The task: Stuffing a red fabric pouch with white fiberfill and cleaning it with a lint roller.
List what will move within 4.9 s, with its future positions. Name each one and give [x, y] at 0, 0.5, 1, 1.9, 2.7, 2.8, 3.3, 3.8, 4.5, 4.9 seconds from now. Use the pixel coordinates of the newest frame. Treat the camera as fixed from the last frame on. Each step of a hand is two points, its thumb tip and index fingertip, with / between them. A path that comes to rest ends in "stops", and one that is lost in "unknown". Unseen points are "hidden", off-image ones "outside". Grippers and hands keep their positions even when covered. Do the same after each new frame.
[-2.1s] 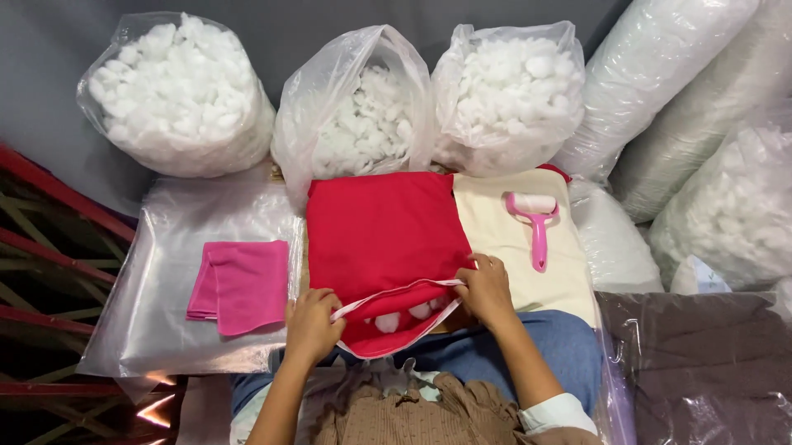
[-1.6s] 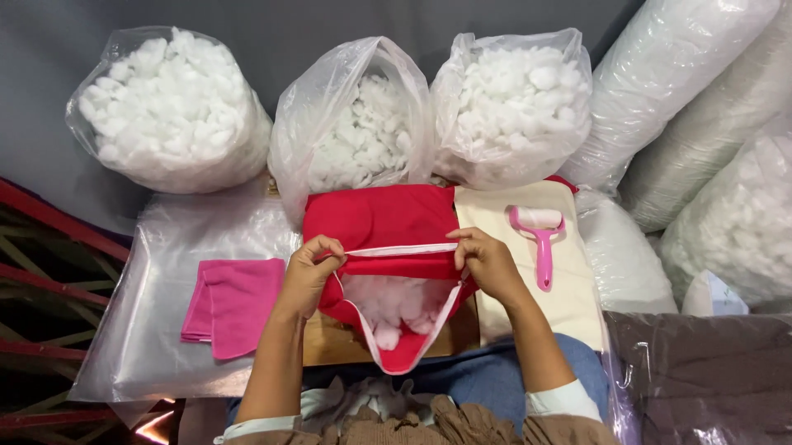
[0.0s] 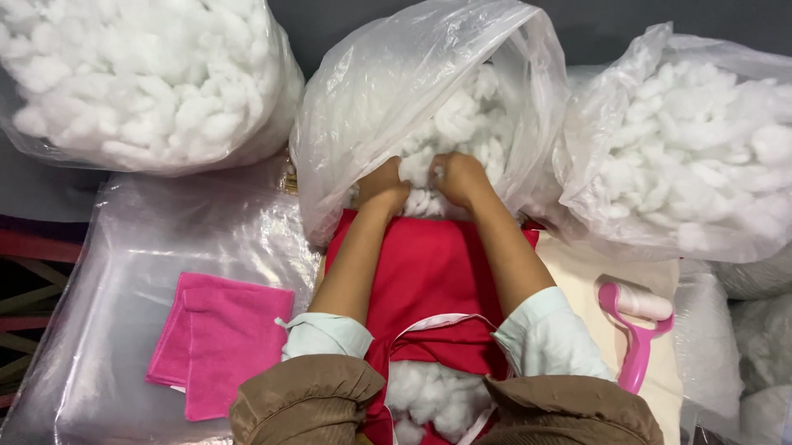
red zippered fabric pouch: [427, 311] [427, 311] [427, 311] [427, 311] [427, 311] [427, 311] [427, 311] [426, 317] [444, 338] [433, 353]
clump of white fiberfill: [421, 179] [450, 188] [479, 372] [439, 385] [431, 420] [418, 420] [437, 403] [435, 387] hidden hidden
left hand: [407, 180]/[399, 157] [425, 194]/[431, 159] [461, 381]/[469, 358] [435, 391]/[443, 378] [411, 420]/[416, 395] [385, 414]/[394, 398] [419, 410]/[432, 389] [402, 374]/[384, 363] [300, 404]/[308, 372] outside/[339, 389]
right hand: [435, 178]/[431, 174] [477, 179]/[466, 162] [492, 395]/[492, 366] [457, 396]/[450, 372] [455, 416]/[452, 397] [423, 433]/[425, 410] [451, 410]/[443, 389] [483, 383]/[490, 368] [587, 412]/[578, 382] outside/[521, 403]

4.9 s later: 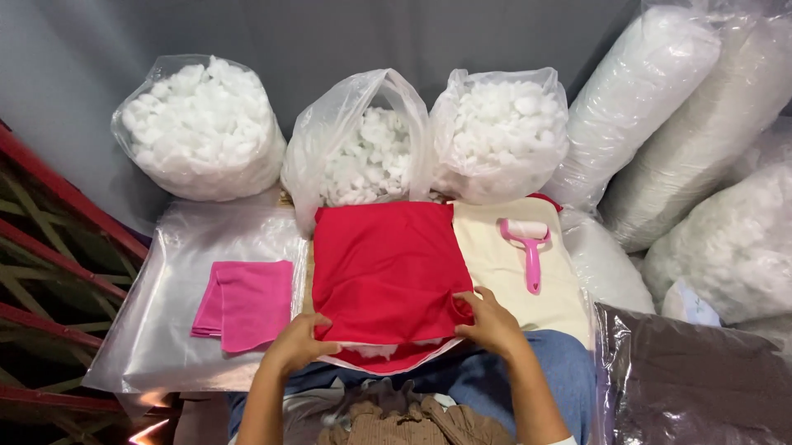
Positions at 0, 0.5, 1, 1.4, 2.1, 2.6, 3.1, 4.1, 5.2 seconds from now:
red zippered fabric pouch: [390, 279] [391, 266] [391, 266] [391, 266] [391, 266] [391, 266] [392, 269] [386, 262] [394, 266]
left hand: [339, 349]/[330, 323] [391, 294]/[382, 268] [392, 277]/[376, 254] [393, 263]/[377, 239] [392, 285]/[385, 265] [382, 318]/[369, 301] [391, 343]/[386, 332] [354, 284]/[355, 276] [363, 203]/[355, 171]
right hand: [457, 334]/[455, 297] [397, 289]/[406, 264] [402, 260]/[412, 240] [402, 255]/[413, 232] [394, 281]/[401, 260] [426, 308]/[429, 291] [410, 326]/[411, 321] [455, 286]/[461, 273] [375, 197]/[373, 174]

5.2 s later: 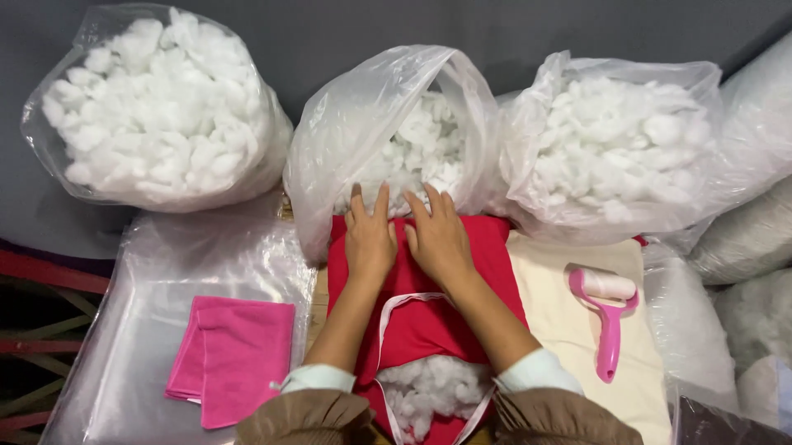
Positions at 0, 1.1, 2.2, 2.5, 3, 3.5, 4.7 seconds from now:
clump of white fiberfill: [405, 198] [440, 378] [440, 404] [424, 385] [410, 404] hidden hidden
left hand: [391, 229]/[384, 186] [422, 396]/[427, 389] [394, 403]/[404, 383] [414, 397]/[420, 368] [371, 417]/[391, 394] [427, 411]/[432, 379] [434, 412]/[429, 415]
right hand: [408, 228]/[408, 195] [457, 409]/[455, 402] [479, 436]/[476, 412] [430, 396]/[426, 364] [399, 433]/[405, 390] [431, 398]/[430, 360] [482, 392]/[480, 390]

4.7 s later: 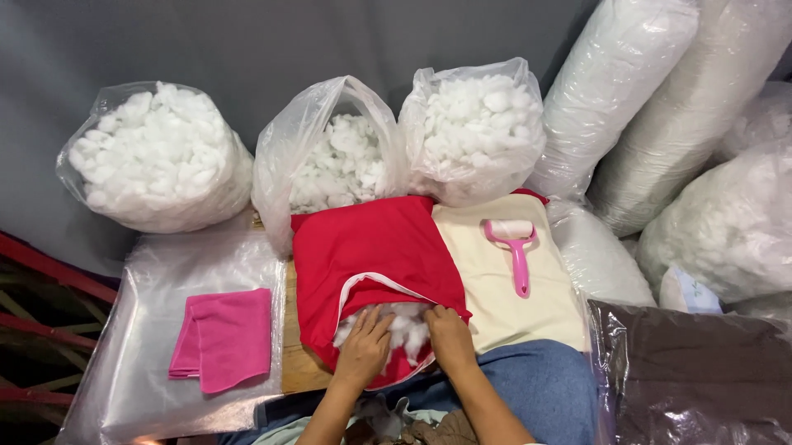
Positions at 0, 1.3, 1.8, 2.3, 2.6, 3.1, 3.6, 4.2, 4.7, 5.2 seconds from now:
red zippered fabric pouch: [377, 282] [370, 268] [368, 260] [375, 276] [375, 284] [379, 262] [383, 264] [381, 286] stops
left hand: [388, 333]/[386, 340] [277, 311]/[273, 302] [275, 292]/[277, 282] [308, 343]/[307, 334] [306, 347]/[301, 340] [280, 319]/[271, 310] [282, 316]/[277, 307] [443, 307]/[440, 302] [398, 388]/[396, 341] [362, 329]/[367, 333]
right hand: [432, 324]/[430, 324] [478, 277]/[479, 274] [481, 262]/[481, 253] [450, 312]/[454, 296] [440, 340]/[428, 286] [479, 285]/[471, 284] [485, 295]/[473, 285] [453, 306]/[443, 290] [480, 314]/[460, 316] [418, 343]/[413, 331]

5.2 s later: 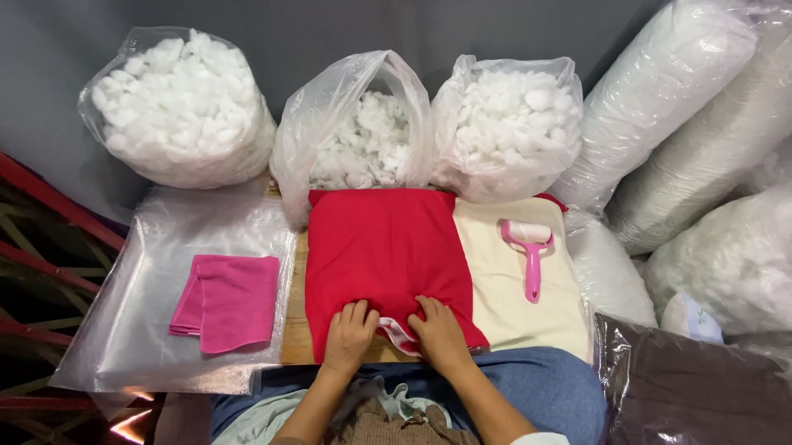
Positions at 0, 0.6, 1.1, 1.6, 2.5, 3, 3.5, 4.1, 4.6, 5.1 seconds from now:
red zippered fabric pouch: [389, 268] [384, 263] [384, 263] [384, 263] [384, 263] [384, 263] [384, 263] [383, 267] [402, 174] [397, 187]
left hand: [365, 312]/[370, 317] [385, 285]/[383, 264] [373, 287]/[360, 265] [383, 259]/[365, 243] [371, 233]/[358, 216] [372, 282]/[357, 259] [385, 305]/[384, 279] [306, 337]/[312, 324] [222, 131]/[227, 112] [232, 127]/[231, 113]
right hand: [419, 334]/[415, 321] [390, 307]/[391, 275] [410, 288]/[425, 267] [408, 261]/[421, 244] [400, 227]/[415, 209] [414, 279]/[427, 255] [390, 305]/[395, 276] [475, 326]/[469, 304] [593, 158]/[576, 132] [587, 147]/[575, 128]

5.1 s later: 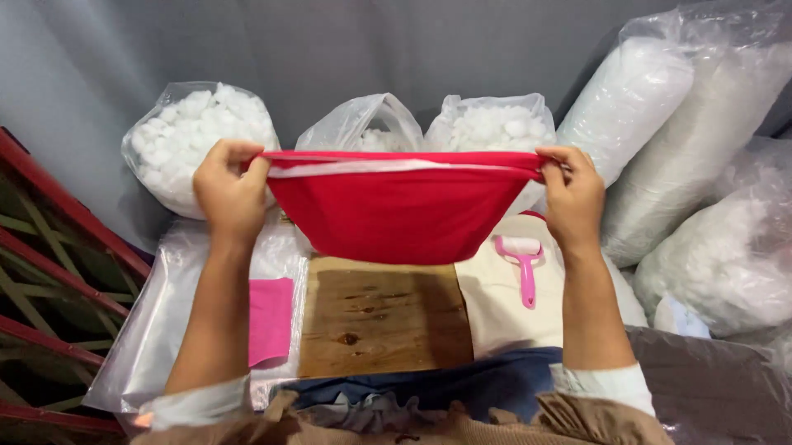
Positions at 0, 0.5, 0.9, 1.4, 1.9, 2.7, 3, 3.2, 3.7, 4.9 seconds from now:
red zippered fabric pouch: [398, 204] [389, 284] [386, 287] [387, 284] [388, 287] [389, 285] [388, 287] [393, 279] [393, 295] [393, 295]
left hand: [263, 161]/[263, 150] [316, 355]/[322, 348] [357, 354]/[357, 346] [347, 296]/[344, 304] [446, 343]/[449, 333] [468, 324]/[466, 324] [452, 327]/[449, 328] [417, 329]/[416, 332] [348, 334]/[327, 314] [360, 264]/[340, 251]
right hand: [549, 163]/[538, 149] [481, 311]/[468, 307] [459, 329]/[458, 324] [461, 286]/[462, 292] [478, 341]/[471, 315] [475, 327]/[476, 317] [475, 323]/[479, 317] [489, 318]/[493, 313] [455, 313]/[454, 290] [408, 253]/[422, 238]

